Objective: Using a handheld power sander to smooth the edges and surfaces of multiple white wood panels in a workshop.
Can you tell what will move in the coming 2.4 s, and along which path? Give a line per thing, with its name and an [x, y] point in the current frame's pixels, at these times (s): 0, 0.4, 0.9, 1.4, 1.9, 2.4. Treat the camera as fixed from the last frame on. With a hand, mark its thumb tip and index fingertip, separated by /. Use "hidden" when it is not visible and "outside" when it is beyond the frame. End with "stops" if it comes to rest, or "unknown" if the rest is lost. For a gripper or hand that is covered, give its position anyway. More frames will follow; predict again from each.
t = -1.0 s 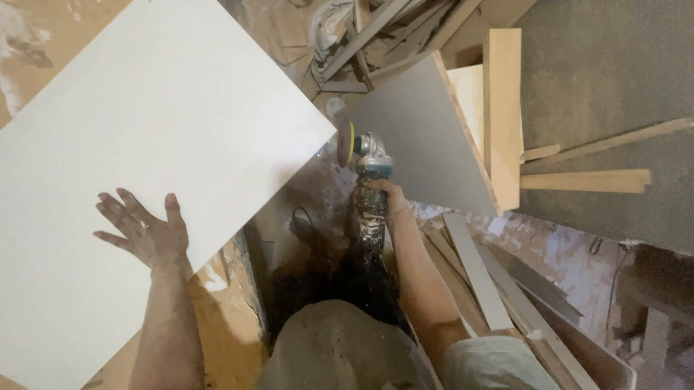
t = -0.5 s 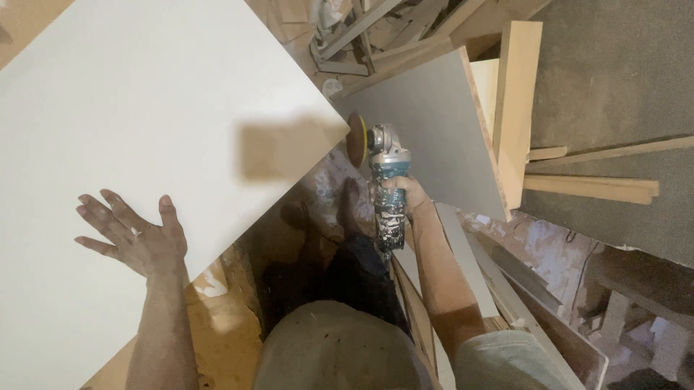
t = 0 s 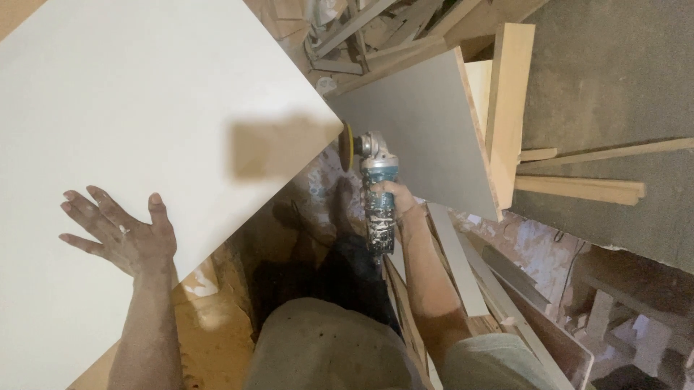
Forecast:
blue angle grinder with sanding disc: [378, 186] [347, 199] [377, 181] [399, 165] [344, 200] [399, 154]
right hand: [372, 191]/[370, 187] [344, 192]/[337, 185] [372, 182]/[364, 179] [393, 168]/[384, 154] [345, 193]/[336, 192] [394, 162]/[384, 149]

